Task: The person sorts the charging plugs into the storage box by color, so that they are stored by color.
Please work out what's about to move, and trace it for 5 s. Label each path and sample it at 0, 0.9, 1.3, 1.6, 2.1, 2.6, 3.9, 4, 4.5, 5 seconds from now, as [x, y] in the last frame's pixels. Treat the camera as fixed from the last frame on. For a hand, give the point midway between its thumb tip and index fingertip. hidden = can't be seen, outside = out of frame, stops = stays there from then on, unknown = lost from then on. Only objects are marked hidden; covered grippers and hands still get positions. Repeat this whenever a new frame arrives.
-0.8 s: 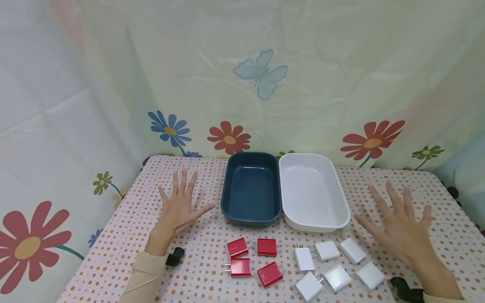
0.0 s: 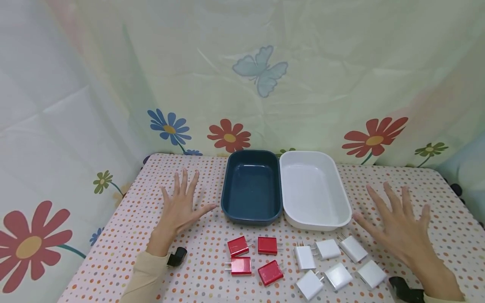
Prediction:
red charging plug: [270, 273] [270, 273] [270, 273] [270, 273] [270, 274] [270, 274] [264, 196] [263, 194] [260, 198] [260, 202]
left hand: [216, 188] [250, 194] stops
right hand: [373, 199] [306, 229] [290, 254] [280, 272] [277, 279] [276, 281] [271, 200] [270, 199] [267, 201] [269, 203]

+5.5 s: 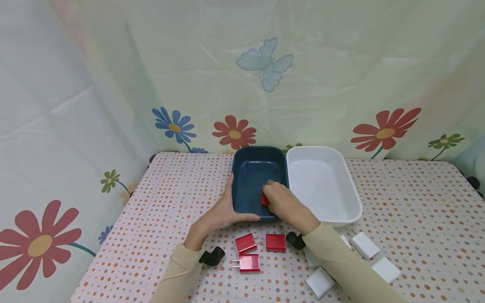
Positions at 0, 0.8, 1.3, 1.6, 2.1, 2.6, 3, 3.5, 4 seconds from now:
red charging plug: [276, 242] [276, 242] [276, 242] [276, 242] [276, 242] [275, 242] [275, 242] [276, 243] [280, 233]
right hand: [276, 201] [275, 199] [277, 209] [278, 225] [283, 243] [282, 245] [283, 246] [283, 246] [286, 237]

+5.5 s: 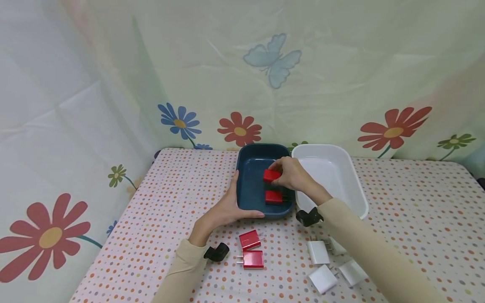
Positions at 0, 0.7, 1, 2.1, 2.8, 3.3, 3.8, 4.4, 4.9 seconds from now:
right hand: [281, 176] [280, 181] [281, 181] [280, 175] [252, 222] [258, 257] [260, 261] stops

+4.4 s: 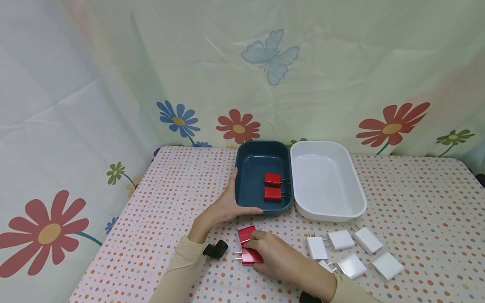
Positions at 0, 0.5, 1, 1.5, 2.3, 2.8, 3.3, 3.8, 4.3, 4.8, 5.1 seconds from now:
red charging plug: [252, 256] [252, 257] [266, 220] [264, 175] [251, 188] [248, 190] stops
right hand: [258, 258] [259, 259] [272, 222] [272, 177] [259, 189] [258, 190] [259, 191] [256, 188] [250, 200] [251, 232] [252, 240]

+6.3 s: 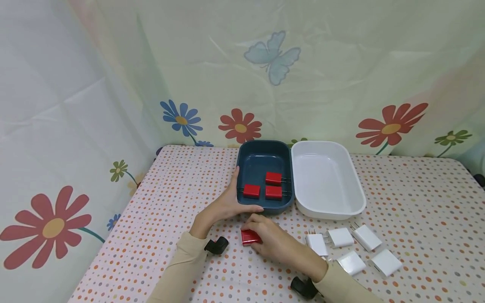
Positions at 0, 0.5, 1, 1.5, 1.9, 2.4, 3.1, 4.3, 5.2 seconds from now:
red charging plug: [251, 237] [252, 238] [264, 225] [261, 181] [256, 168] [254, 172] [251, 174] stops
right hand: [257, 239] [259, 240] [269, 227] [268, 183] [263, 167] [261, 171] [259, 173] [259, 172] [317, 267]

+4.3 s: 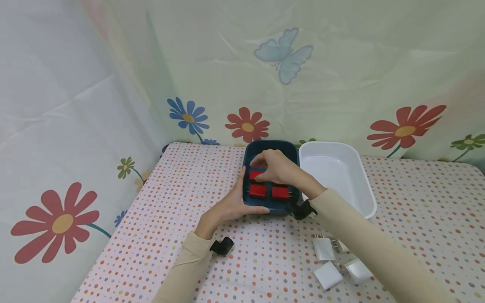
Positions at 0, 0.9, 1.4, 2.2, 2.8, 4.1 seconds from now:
white charging plug: [328, 275] [328, 275] [328, 276] [328, 278] [338, 249] [317, 196]
right hand: [265, 172] [323, 272] [330, 281] [336, 283] [340, 255] [323, 198]

